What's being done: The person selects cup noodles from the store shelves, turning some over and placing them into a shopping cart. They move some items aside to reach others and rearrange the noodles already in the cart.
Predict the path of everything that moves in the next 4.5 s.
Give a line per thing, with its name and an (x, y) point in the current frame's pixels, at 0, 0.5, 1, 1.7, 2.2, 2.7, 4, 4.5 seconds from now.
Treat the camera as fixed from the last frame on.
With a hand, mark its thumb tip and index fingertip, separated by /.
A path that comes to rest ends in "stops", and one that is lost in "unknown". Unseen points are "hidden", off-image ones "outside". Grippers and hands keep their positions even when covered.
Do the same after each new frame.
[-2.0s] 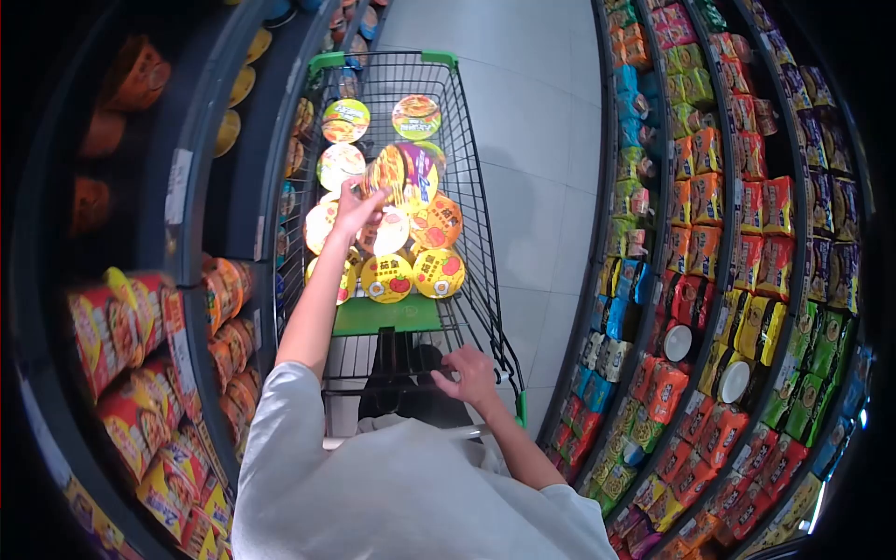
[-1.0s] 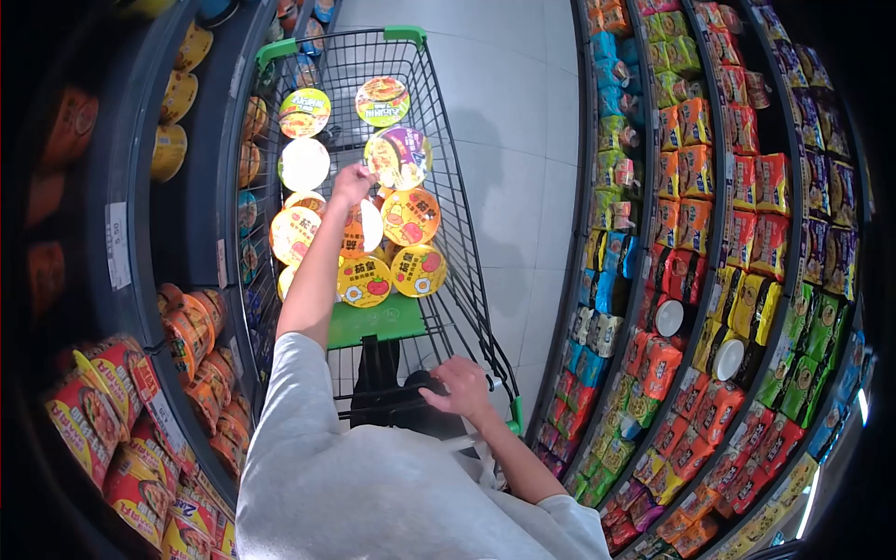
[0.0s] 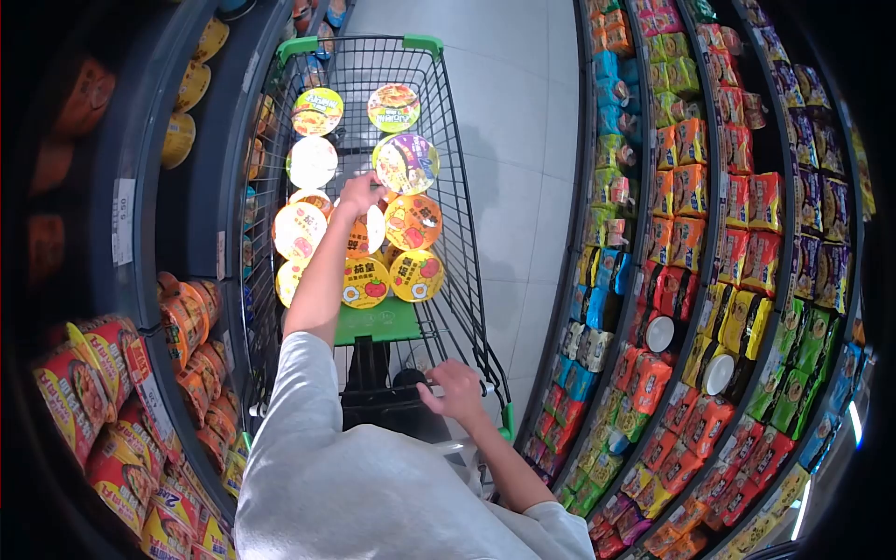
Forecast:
left hand: (385, 188)/(375, 184) (357, 293)/(347, 266) (243, 373)/(221, 354) unknown

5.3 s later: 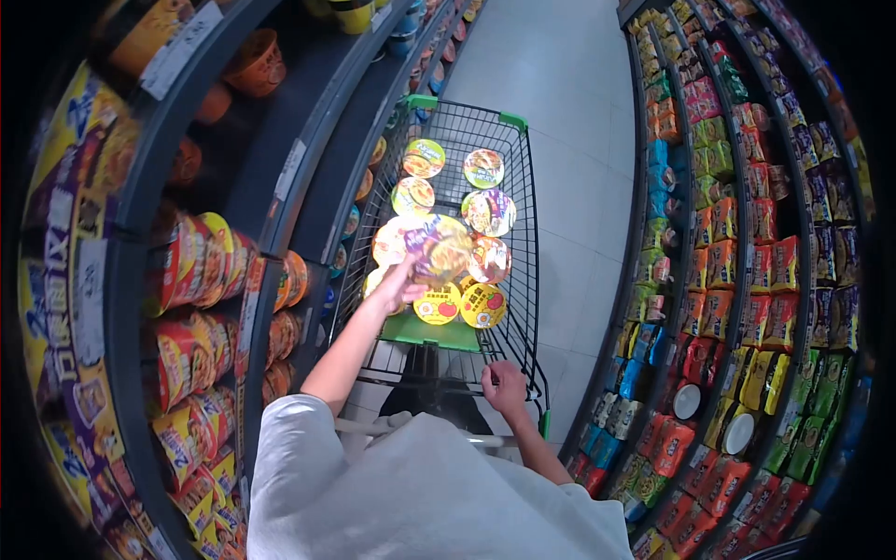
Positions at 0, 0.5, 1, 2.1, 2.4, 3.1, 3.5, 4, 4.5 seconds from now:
purple and yellow noodle cup: (437, 249) (418, 184) (411, 188) stops
purple and yellow noodle cup: hidden hidden hidden hidden hidden hidden (37, 309) (49, 252) (31, 333)
left hand: (416, 252)/(421, 261) (409, 188)/(417, 198) (423, 199)/(409, 181) (417, 348)/(408, 321) (407, 354)/(386, 350) (427, 393)/(413, 372) unknown

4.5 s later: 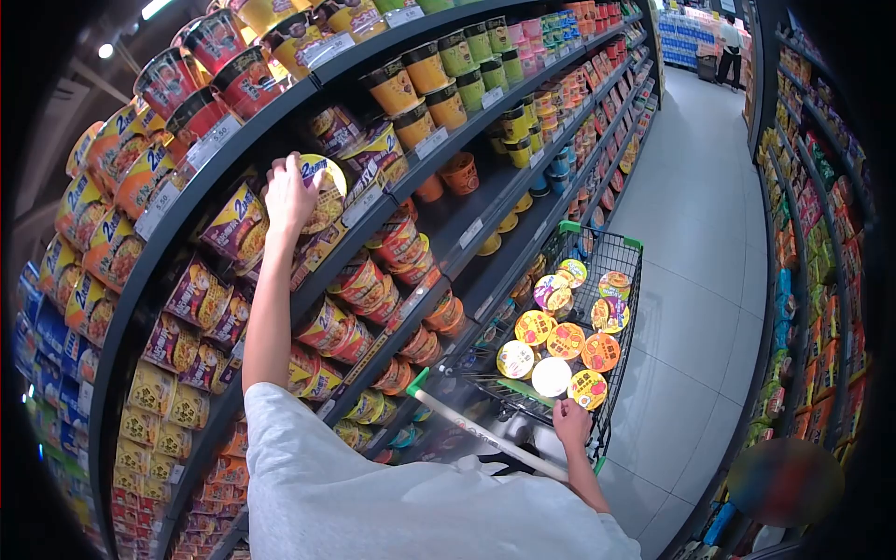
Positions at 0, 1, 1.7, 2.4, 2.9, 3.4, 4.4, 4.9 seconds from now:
purple and yellow noodle cup: (316, 193) (407, 251) (498, 370) (567, 318) (599, 266) (615, 277) stops
left hand: (320, 173)/(296, 153) (396, 290)/(373, 256) (479, 369)/(467, 373) (552, 316)/(542, 326) (591, 263)/(589, 272) (596, 292)/(598, 288) (512, 391)/(512, 386) (497, 303)/(500, 282)

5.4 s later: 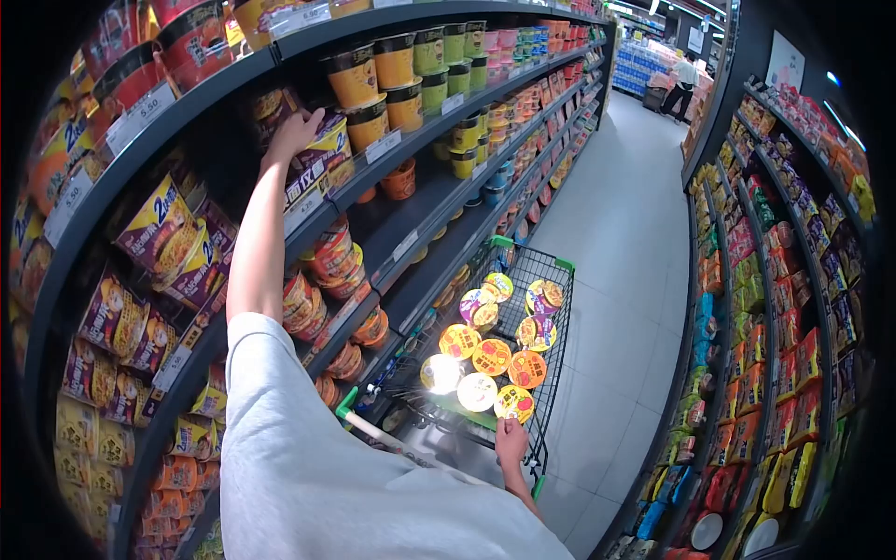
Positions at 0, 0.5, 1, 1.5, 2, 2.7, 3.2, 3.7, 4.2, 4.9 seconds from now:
purple and yellow noodle cup: (325, 143) (321, 138) (315, 159) (331, 137) (308, 108) (455, 351) (464, 370) (496, 294) (507, 273) (500, 271)
left hand: (323, 113)/(309, 116) (343, 121)/(312, 103) (319, 137)/(289, 126) (304, 138)/(304, 143) (267, 106)/(283, 128) (434, 356)/(436, 363) (446, 376)/(447, 384) (487, 306)/(488, 317) (509, 280)/(511, 288) (516, 300)/(517, 303)

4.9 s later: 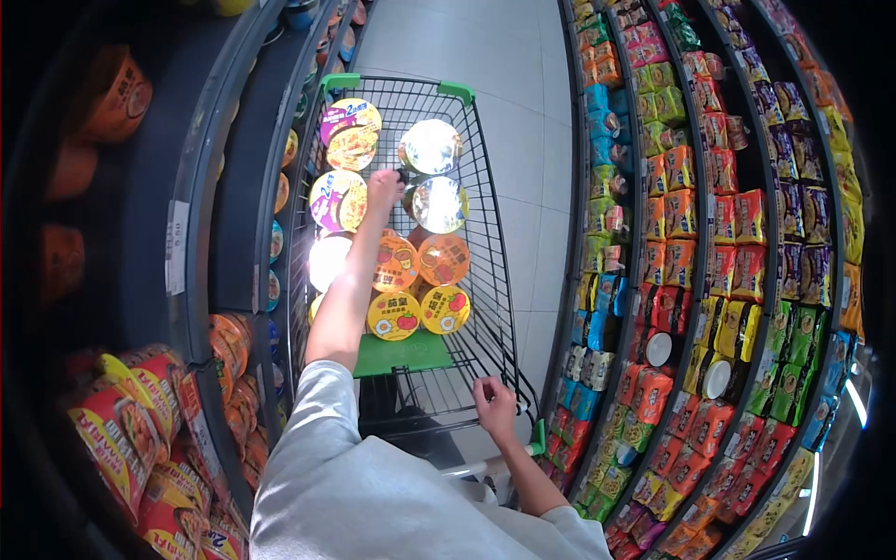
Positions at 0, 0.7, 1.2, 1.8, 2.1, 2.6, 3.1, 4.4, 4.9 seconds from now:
red noodle cup: (110, 457) (110, 457) (110, 457) (110, 457) (110, 457) (110, 457) (110, 457) (110, 457) (126, 484)
left hand: (395, 171)/(397, 172) (374, 183)/(369, 165) (373, 147)/(356, 114) (372, 177)/(349, 137) (383, 274)/(351, 243) (402, 432)/(379, 415) (413, 461)/(396, 451) (131, 526)/(154, 419) (126, 518)/(151, 451)
right hand: (478, 382)/(480, 386) (480, 380)/(483, 387) (481, 378)/(484, 385) (484, 378)/(485, 383) (484, 382)/(486, 389) (470, 392)/(474, 392) (464, 435)/(470, 423) (457, 441)/(460, 430) (459, 441)/(459, 429)

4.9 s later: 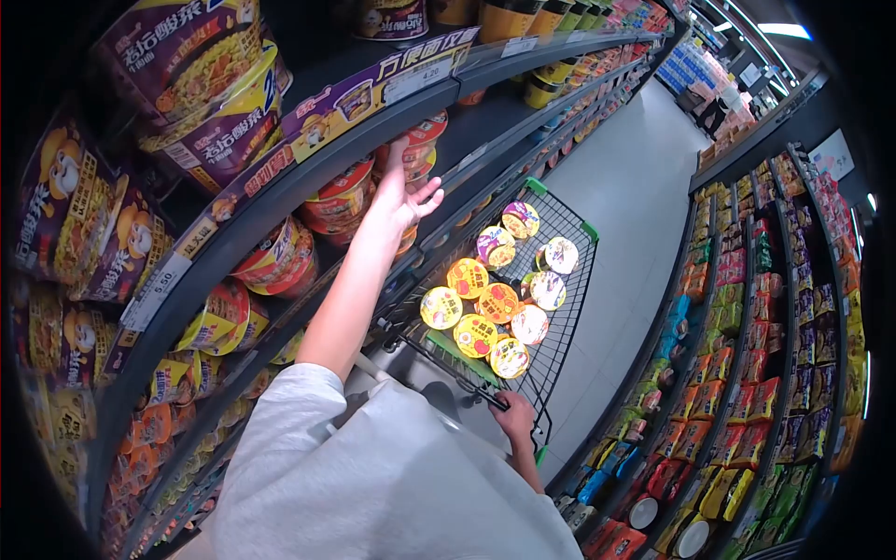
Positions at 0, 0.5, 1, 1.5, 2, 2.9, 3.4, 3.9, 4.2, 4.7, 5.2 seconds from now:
red noodle cup: (413, 144) (434, 164) (488, 280) (485, 329) (524, 362) stops
red noodle cup: (417, 171) (417, 171) (417, 171) (417, 171) (417, 171) (417, 171) (417, 171) (417, 171) (394, 157) (419, 162) (436, 178)
left hand: (405, 137)/(419, 166) (431, 208)/(432, 197) (441, 256)/(479, 258) (479, 326)/(458, 309) (503, 359)/(496, 347) (497, 383)/(502, 367) (474, 375)/(473, 366) (491, 216)/(492, 206) (422, 132)/(396, 119) (446, 148)/(427, 131) (450, 158)/(441, 140)

